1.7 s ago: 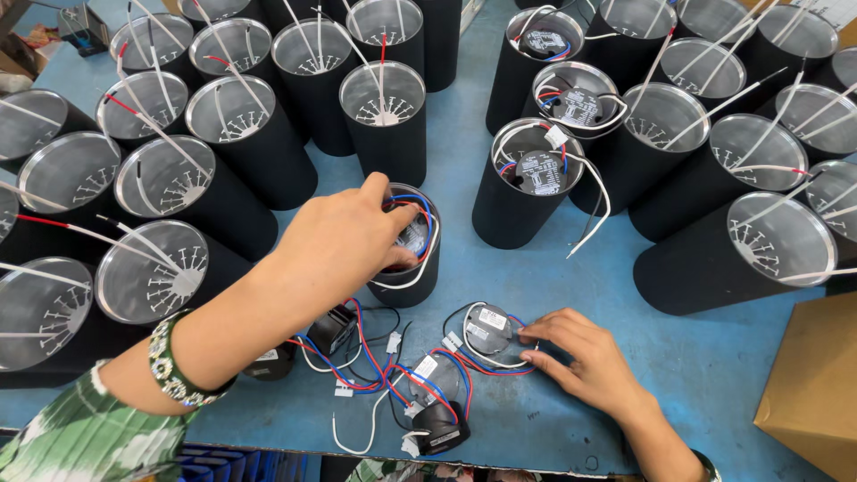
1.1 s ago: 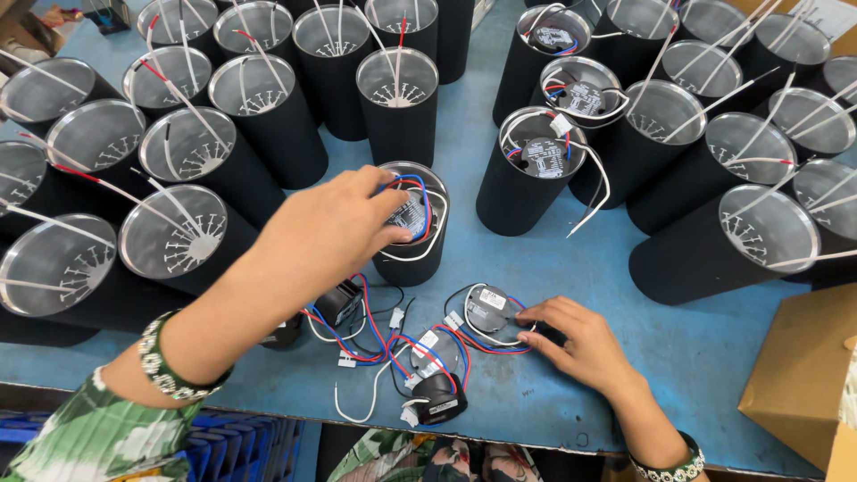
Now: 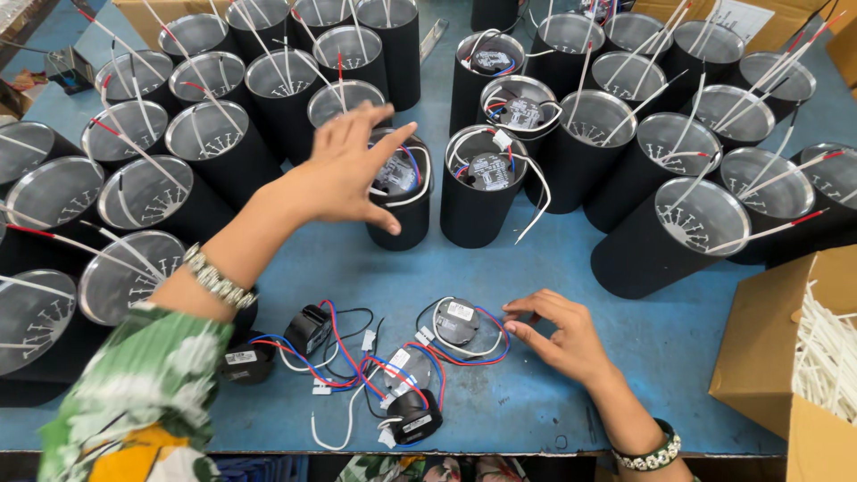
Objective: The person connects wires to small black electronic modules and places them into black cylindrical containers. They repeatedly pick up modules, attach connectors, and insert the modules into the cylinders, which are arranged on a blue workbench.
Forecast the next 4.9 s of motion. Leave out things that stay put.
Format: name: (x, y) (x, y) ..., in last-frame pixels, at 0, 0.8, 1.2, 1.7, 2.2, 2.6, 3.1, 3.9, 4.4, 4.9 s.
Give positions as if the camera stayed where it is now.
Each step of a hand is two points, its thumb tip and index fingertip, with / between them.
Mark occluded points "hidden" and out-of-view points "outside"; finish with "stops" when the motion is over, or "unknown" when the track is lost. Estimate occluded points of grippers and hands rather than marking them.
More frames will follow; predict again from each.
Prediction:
black cylinder with wired module: (398, 191) (414, 166) (427, 142) (435, 115) stops
black cylindrical container: (345, 112) (345, 112) (345, 112) (345, 112) (345, 112) (356, 156) (384, 258) (389, 246) stops
round black module with wires: (457, 321) (457, 321) (457, 321) (457, 321) (457, 321) (457, 321) (457, 321) (526, 269) (513, 264) (526, 299)
left hand: (397, 231)/(415, 124) (396, 141)/(395, 133) (420, 112)/(424, 99) (430, 106)/(433, 95) (363, 140)/(342, 109) (352, 147)/(343, 140) (387, 285)/(383, 281) (494, 310)/(474, 318) (485, 314)/(487, 294) (487, 337)/(479, 313)
right hand: (509, 328)/(509, 310) (513, 323)/(511, 307) (513, 318)/(511, 304) (515, 318)/(514, 304) (516, 321)/(517, 306) (514, 312)/(513, 301) (519, 315)/(519, 302) (575, 257)/(563, 253) (564, 244)/(549, 241) (555, 312)/(559, 279)

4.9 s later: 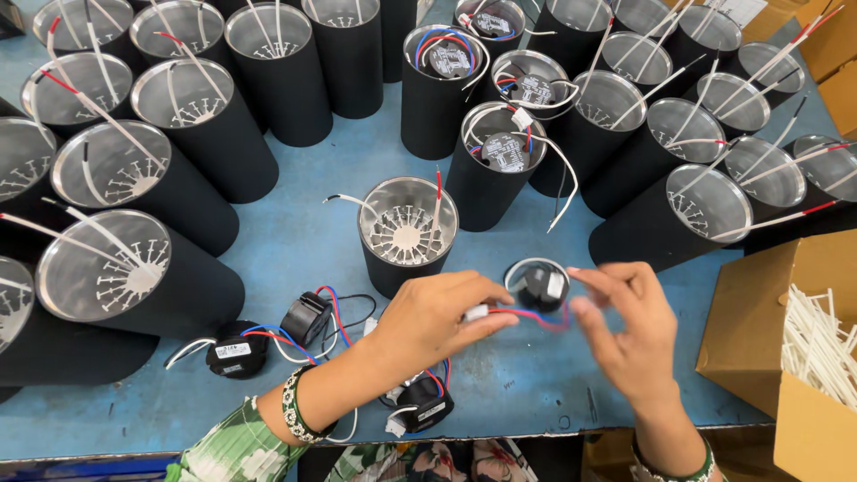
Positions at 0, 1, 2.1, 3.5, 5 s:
round black module with wires: (540, 287) (523, 294) (521, 287) (514, 293) (513, 292)
left hand: (512, 325)/(503, 301) (485, 245)/(478, 230) (490, 246)/(481, 234) (357, 190)/(333, 153) (458, 235)/(451, 227)
right hand: (572, 299)/(577, 267) (537, 249)/(535, 231) (504, 260)/(505, 246) (524, 251)/(513, 244) (491, 236)/(491, 225)

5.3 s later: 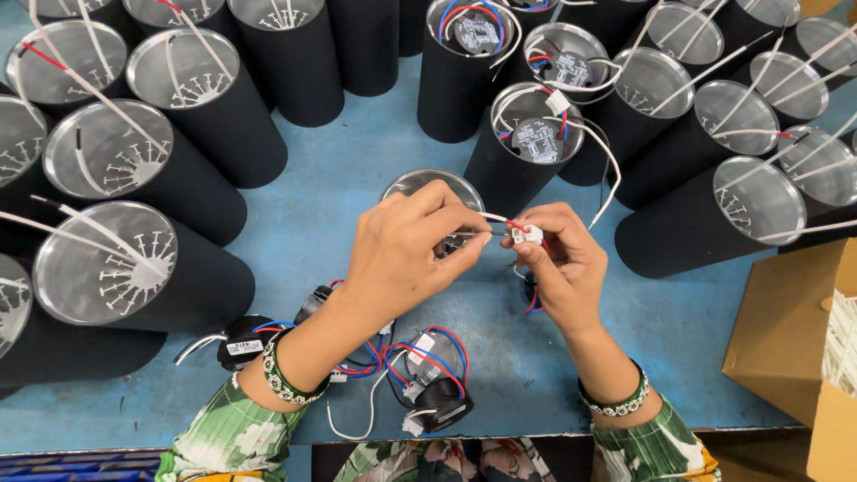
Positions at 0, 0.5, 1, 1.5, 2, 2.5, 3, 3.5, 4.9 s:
round black module with wires: (536, 288) (528, 282) (532, 282) (535, 282) (536, 287) (593, 293) (597, 368) (608, 364) (703, 391)
left hand: (482, 238)/(476, 227) (481, 239)/(475, 230) (486, 246)/(480, 236) (477, 227)/(472, 215) (462, 239)/(456, 222) (528, 339)/(528, 320) (596, 476)/(651, 368) (577, 413)/(591, 332) (554, 417)/(530, 364)
right hand: (518, 240)/(521, 227) (505, 246)/(511, 232) (501, 239)/(508, 230) (524, 248)/(525, 219) (523, 317)/(517, 269) (598, 308)/(605, 240) (655, 324)/(579, 307) (733, 349)/(599, 303) (856, 410)/(662, 314)

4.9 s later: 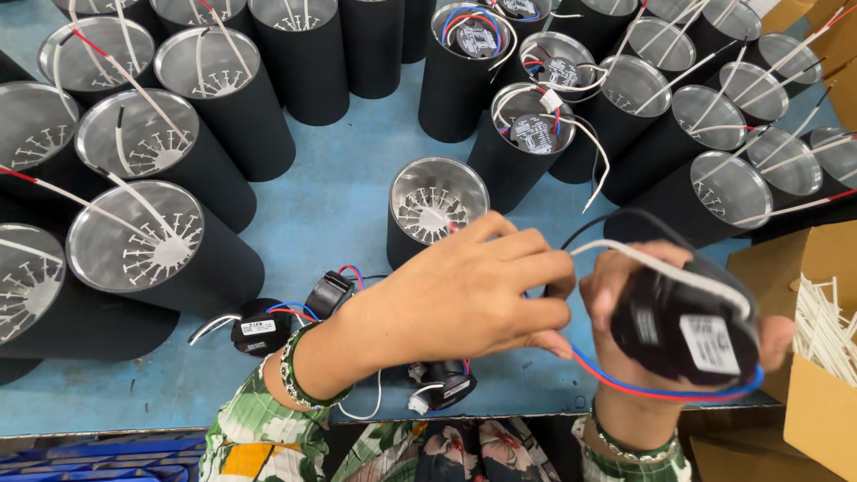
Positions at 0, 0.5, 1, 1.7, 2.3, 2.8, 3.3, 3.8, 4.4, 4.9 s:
round black module with wires: (683, 328) (592, 359) (563, 340) (572, 323) (578, 247) (578, 296) (556, 273) (542, 243) (558, 212) (485, 126)
left hand: (562, 355)/(538, 314) (556, 289)/(597, 228) (546, 280)/(597, 216) (527, 297)/(520, 303) (494, 305)/(482, 278) (584, 207)/(561, 191) (522, 115)/(496, 115) (503, 193)/(497, 142) (513, 202)/(501, 174) (456, 151)/(432, 133)
right hand: (803, 339)/(646, 275) (586, 420)/(594, 297) (548, 378)/(582, 284) (560, 349)/(583, 276) (547, 263)/(603, 222) (632, 318)/(566, 242) (604, 303)/(565, 222) (539, 276)/(557, 203) (528, 237)/(579, 191) (450, 159)/(502, 101)

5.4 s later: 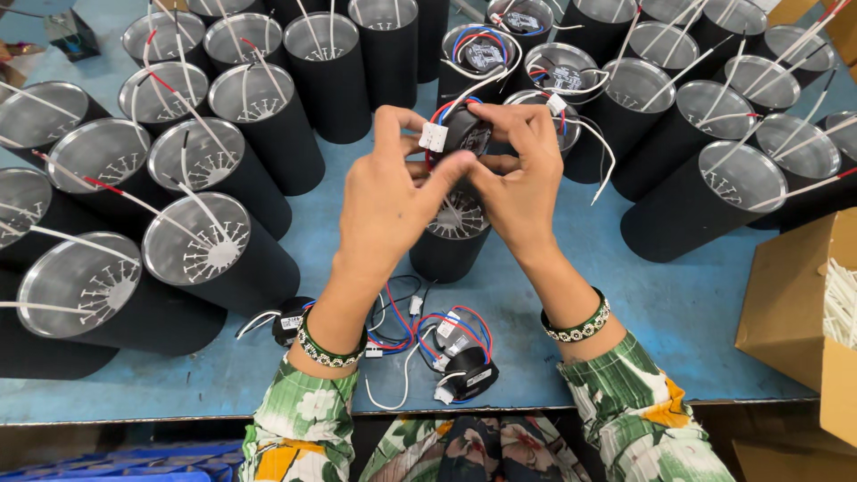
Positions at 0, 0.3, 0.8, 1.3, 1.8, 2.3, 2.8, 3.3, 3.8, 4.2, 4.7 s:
round black module with wires: (462, 134) (462, 146) (459, 175) (458, 201) (459, 209) (457, 211) (456, 216) (461, 213) (461, 214) stops
left hand: (463, 153)/(417, 132) (472, 177)/(423, 131) (453, 171)/(456, 129) (463, 192)/(479, 167) (462, 202)/(454, 186) (450, 202)/(447, 175) (443, 264)/(445, 173) (434, 255)/(438, 190) (442, 260)/(454, 185) (443, 261)/(453, 173) (425, 259)/(431, 175)
right hand: (454, 154)/(472, 105) (467, 158)/(478, 119) (507, 173)/(538, 154) (483, 219)/(497, 170) (475, 223)/(485, 181) (478, 209)/(481, 188) (473, 214)/(472, 180) (467, 223)/(463, 182) (469, 219)/(464, 179) (470, 221)/(466, 180) (469, 226)/(465, 187)

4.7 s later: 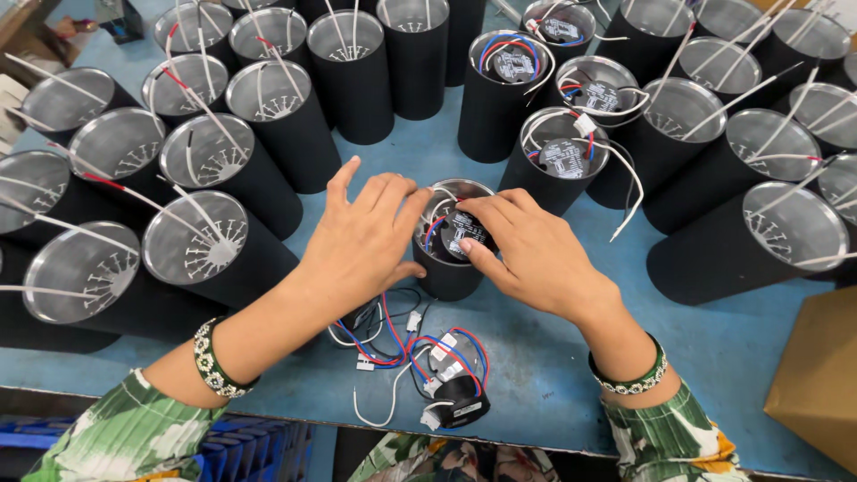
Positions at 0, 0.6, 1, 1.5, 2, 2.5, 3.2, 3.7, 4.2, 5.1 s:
black cylindrical container: (453, 241) (453, 241) (453, 241) (462, 235) (471, 141) (486, 106) (498, 79) stops
round black module with wires: (462, 234) (461, 231) (459, 231) (469, 230) (476, 127) (500, 84) (507, 51) stops
black cylindrical container: (415, 56) (415, 56) (415, 56) (415, 56) (415, 56) (415, 56) (415, 56) (416, 46) (439, 118) (414, 202)
left hand: (418, 275)/(427, 189) (415, 258)/(422, 202) (409, 264)/(410, 218) (479, 278)/(464, 176) (488, 165)/(465, 100) (513, 119)/(490, 68) (494, 75)/(481, 15) (414, 60)/(407, 33) (429, 142)/(419, 114) (384, 303)/(360, 279)
right hand: (462, 247)/(462, 204) (462, 245)/(462, 204) (462, 254)/(462, 202) outside/(595, 467) (704, 481)/(685, 467) (733, 469)/(735, 430) (756, 395)/(717, 372) (746, 423)/(720, 384) (729, 479)/(704, 412) (568, 417)/(533, 323)

